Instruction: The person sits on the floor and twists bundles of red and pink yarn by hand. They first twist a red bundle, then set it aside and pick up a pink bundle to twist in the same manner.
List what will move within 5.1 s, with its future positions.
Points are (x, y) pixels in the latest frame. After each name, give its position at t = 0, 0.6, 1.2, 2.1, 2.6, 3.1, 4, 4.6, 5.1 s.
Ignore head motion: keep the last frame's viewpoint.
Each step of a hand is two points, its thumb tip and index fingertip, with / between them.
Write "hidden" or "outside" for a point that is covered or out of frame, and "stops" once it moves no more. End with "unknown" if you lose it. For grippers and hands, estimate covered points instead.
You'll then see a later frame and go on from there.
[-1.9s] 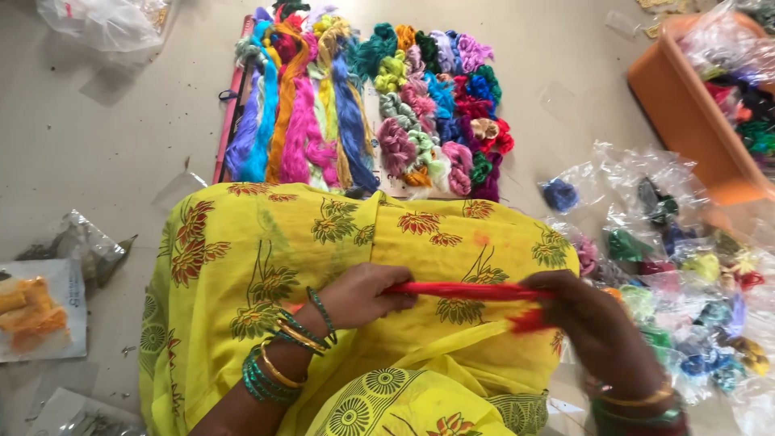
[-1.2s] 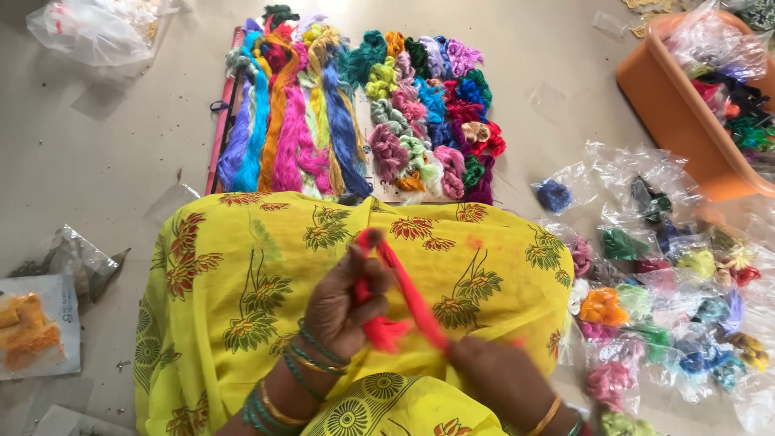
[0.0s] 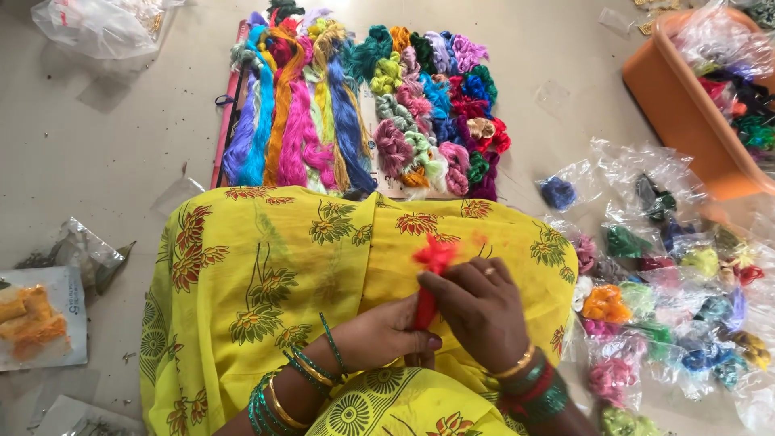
red yarn bundle: (430, 285) (411, 301) (417, 304) (424, 297) (443, 302) (447, 291) (427, 294) (499, 311) (431, 298)
left hand: (440, 341)/(452, 308) (415, 324)/(428, 322) (415, 305)/(420, 306) (408, 300)/(412, 288) (396, 310)/(394, 298) (374, 287)/(360, 288) (401, 283)/(404, 296) (422, 300)/(417, 313) (428, 332)/(419, 312)
right hand: (441, 300)/(424, 275) (431, 332)/(420, 303) (437, 318)/(442, 305) (454, 305)/(450, 296) (506, 296)/(496, 286) (537, 308)/(536, 297) (449, 307)/(439, 286) (423, 327)/(425, 321) (447, 296)/(442, 288)

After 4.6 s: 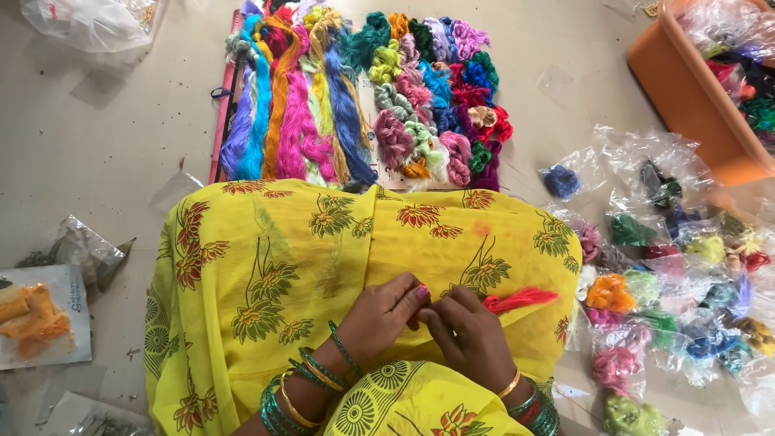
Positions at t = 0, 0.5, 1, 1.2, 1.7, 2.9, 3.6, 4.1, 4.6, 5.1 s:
red yarn bundle: (503, 302) (434, 289) (448, 287) (424, 297) (407, 302) (417, 297) (420, 297) (444, 299) (404, 296) (439, 309)
left hand: (425, 291)/(419, 304) (431, 323)/(421, 304) (428, 313)/(426, 300) (429, 328)/(429, 322) (427, 321)/(425, 308) (414, 307)/(417, 294) (427, 319)/(425, 298) (422, 313)/(415, 300) (396, 269)/(415, 279) (425, 303)/(434, 319)
right hand: (426, 318)/(428, 312) (450, 287)/(445, 279) (461, 283)/(453, 280) (438, 298)/(434, 284) (437, 305)/(426, 293) (439, 309)/(436, 298) (433, 299)/(424, 294) (477, 308)/(475, 302) (441, 334)/(438, 324) (432, 321)/(431, 285)

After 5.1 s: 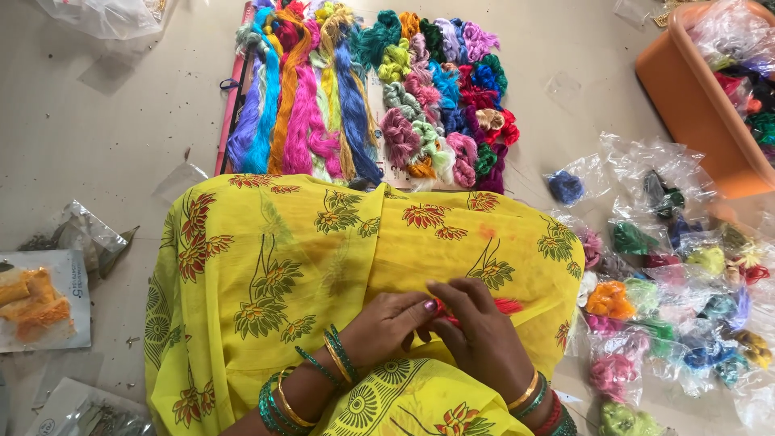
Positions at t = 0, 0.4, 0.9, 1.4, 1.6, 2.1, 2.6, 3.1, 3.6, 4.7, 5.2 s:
red yarn bundle: (443, 311) (427, 312) (425, 311) (419, 314) (421, 316) (427, 319) (424, 322) (425, 320) (434, 328) (445, 315) (426, 320)
left hand: (430, 305)/(437, 321) (422, 339)/(447, 316) (434, 327)/(443, 316) (427, 311)/(432, 304) (428, 317)/(434, 309) (440, 319)/(439, 315) (438, 326)/(431, 314) (443, 318)/(424, 302) (445, 338)/(437, 312) (422, 297)/(422, 280) (408, 309)/(424, 314)
right hand: (436, 323)/(437, 287) (445, 311)/(439, 295) (444, 315)/(437, 302) (444, 326)/(433, 311) (447, 329)/(445, 321) (448, 333)/(448, 302) (435, 328)/(444, 313) (439, 322)/(449, 303) (455, 317)/(458, 298) (456, 323)/(455, 312) (447, 341)/(442, 333)

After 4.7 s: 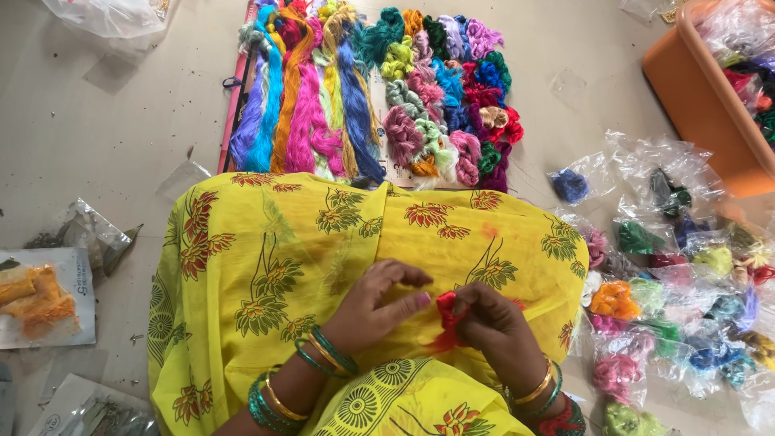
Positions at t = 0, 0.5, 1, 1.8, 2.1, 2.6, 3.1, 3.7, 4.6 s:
red yarn bundle: (448, 317) (429, 323) (421, 307) (436, 303) (437, 291) (420, 284) (403, 289) (454, 289) (452, 266)
left hand: (425, 300)/(425, 282) (411, 311)/(427, 317) (404, 303)/(408, 305) (430, 306)/(431, 298) (415, 287)/(415, 283) (385, 267)/(384, 266) (330, 263)/(324, 258) (427, 301)/(423, 304) (417, 253)/(416, 279)
right hand: (459, 325)/(458, 314) (450, 343)/(445, 336) (456, 334)/(452, 333) (453, 322)/(449, 303) (468, 312)/(467, 299) (469, 316)/(465, 299) (489, 322)/(476, 304) (542, 283)/(511, 263) (486, 277)/(483, 257)

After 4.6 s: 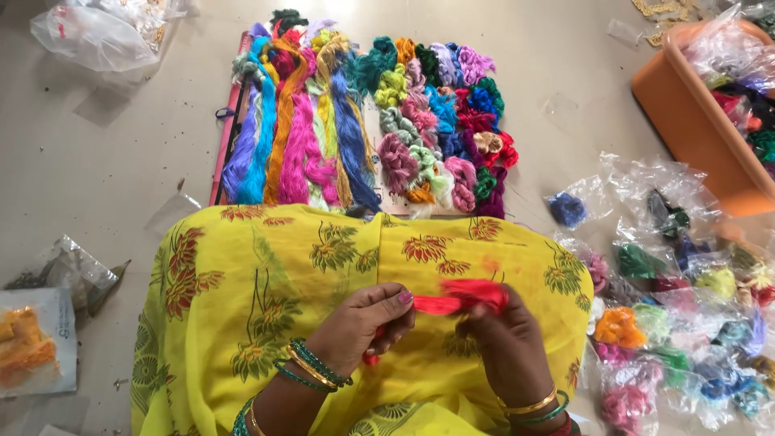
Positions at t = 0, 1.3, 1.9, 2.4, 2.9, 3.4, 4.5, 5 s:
red yarn bundle: (442, 302) (431, 264) (425, 271) (443, 256) (447, 245) (473, 255) (440, 247) (428, 198)
left hand: (405, 291)/(405, 318) (438, 235)/(436, 242) (440, 249)/(439, 248) (453, 257)/(454, 248) (435, 231)/(432, 218) (453, 271)/(459, 267) (431, 266)/(426, 262) (284, 146)/(274, 143)
right hand: (477, 311)/(473, 290) (442, 258)/(437, 240) (448, 250)/(443, 236) (419, 283)/(448, 223) (467, 233)/(456, 222) (516, 209)/(502, 217) (448, 240)/(435, 239) (426, 172)/(415, 179)

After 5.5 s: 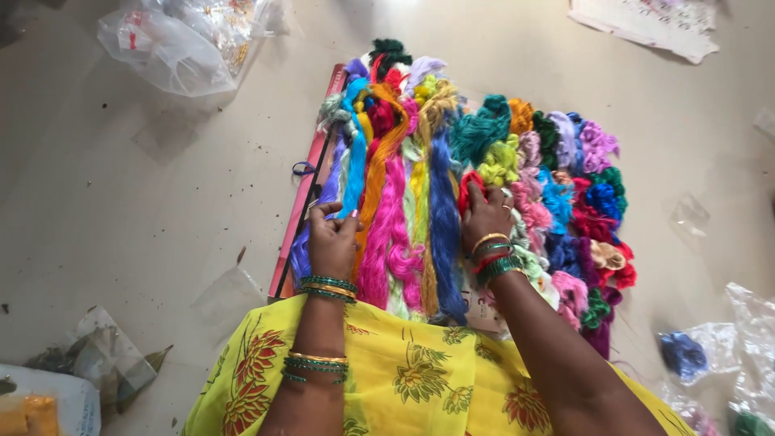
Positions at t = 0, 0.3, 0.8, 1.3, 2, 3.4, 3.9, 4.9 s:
bright pink yarn bundle: (384, 228) (384, 228) (384, 228) (384, 228) (398, 199) outside outside outside
left hand: (355, 214)/(341, 206) (358, 213)/(345, 206) (358, 212)/(345, 206) (339, 211)/(325, 204) (388, 238)/(377, 223) (396, 256)/(394, 237) outside (438, 433)/outside
right hand: (469, 208)/(470, 185) (484, 206)/(491, 183) (480, 196)/(488, 176) (416, 236)/(416, 228) (388, 120)/(384, 97) outside outside outside

